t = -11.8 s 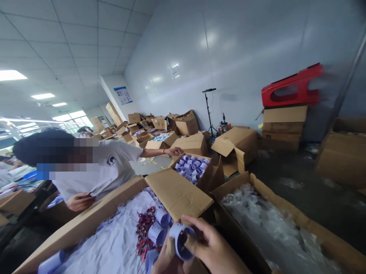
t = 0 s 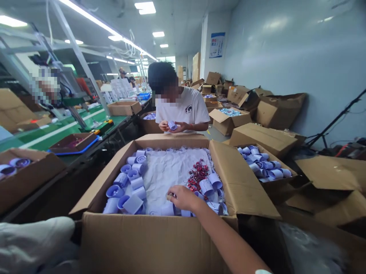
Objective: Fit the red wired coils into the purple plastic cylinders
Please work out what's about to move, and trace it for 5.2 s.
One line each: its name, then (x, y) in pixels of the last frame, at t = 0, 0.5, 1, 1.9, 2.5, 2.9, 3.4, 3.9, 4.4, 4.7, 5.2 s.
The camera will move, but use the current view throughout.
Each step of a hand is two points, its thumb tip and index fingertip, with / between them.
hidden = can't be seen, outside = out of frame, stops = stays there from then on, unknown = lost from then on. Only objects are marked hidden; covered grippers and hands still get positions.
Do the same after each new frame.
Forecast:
purple plastic cylinder: hidden hidden hidden (171, 192) (169, 193) (167, 199) (162, 183) (162, 178) (164, 180) (165, 181) (170, 180)
red wired coil: hidden hidden hidden (183, 178) (184, 176) (179, 183) (184, 175) (187, 173) (178, 186) (176, 187) (178, 179)
right hand: (167, 198)/(166, 198) (172, 193)/(172, 193) (180, 198)/(179, 197) (182, 170)/(184, 170) (180, 171)/(180, 167) (171, 187)/(171, 183) (183, 172)/(183, 169) (189, 171)/(188, 168) (180, 184)/(179, 180) (176, 187)/(176, 184) (175, 180)/(174, 177)

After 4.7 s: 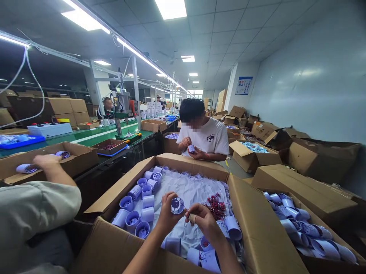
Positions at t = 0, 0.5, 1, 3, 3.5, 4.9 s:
purple plastic cylinder: (177, 205) (183, 207) (185, 211) hidden hidden hidden
red wired coil: (189, 217) (192, 208) (187, 211) hidden hidden hidden
purple plastic cylinder: hidden hidden hidden hidden (175, 203) (181, 216)
left hand: (182, 209)/(178, 198) (181, 211)/(183, 198) (185, 215)/(189, 203) (156, 190)/(157, 190) (177, 203)/(181, 200) (185, 201)/(191, 197)
right hand: (189, 217)/(189, 213) (189, 209)/(188, 205) (186, 214)/(183, 211) unknown

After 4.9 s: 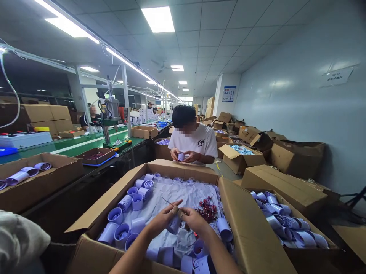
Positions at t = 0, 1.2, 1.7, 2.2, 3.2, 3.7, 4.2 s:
purple plastic cylinder: (174, 223) hidden (164, 202) (165, 203) (169, 206) (169, 206) (174, 209)
red wired coil: (184, 216) (189, 204) (185, 207) (185, 210) (184, 214) (184, 213) (181, 210)
right hand: (176, 209)/(174, 215) (188, 202)/(188, 201) (184, 212)/(182, 205) (181, 212)/(180, 207) (177, 216)/(178, 211) (178, 215)/(178, 211) (179, 213)/(176, 208)

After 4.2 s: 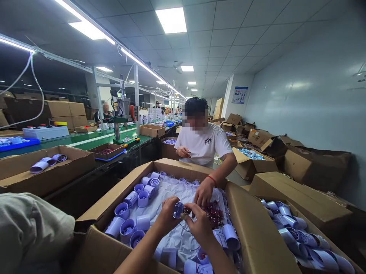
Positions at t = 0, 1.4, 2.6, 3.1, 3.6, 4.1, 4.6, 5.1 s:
purple plastic cylinder: (179, 210) (183, 221) hidden hidden hidden hidden hidden hidden
purple plastic cylinder: hidden hidden hidden (158, 187) (171, 201) (168, 213) (175, 219) (169, 208)
red wired coil: hidden hidden (190, 224) (187, 225) (185, 225) (188, 232) (187, 213) (187, 209)
left hand: (182, 214)/(180, 203) (184, 227)/(188, 216) unknown

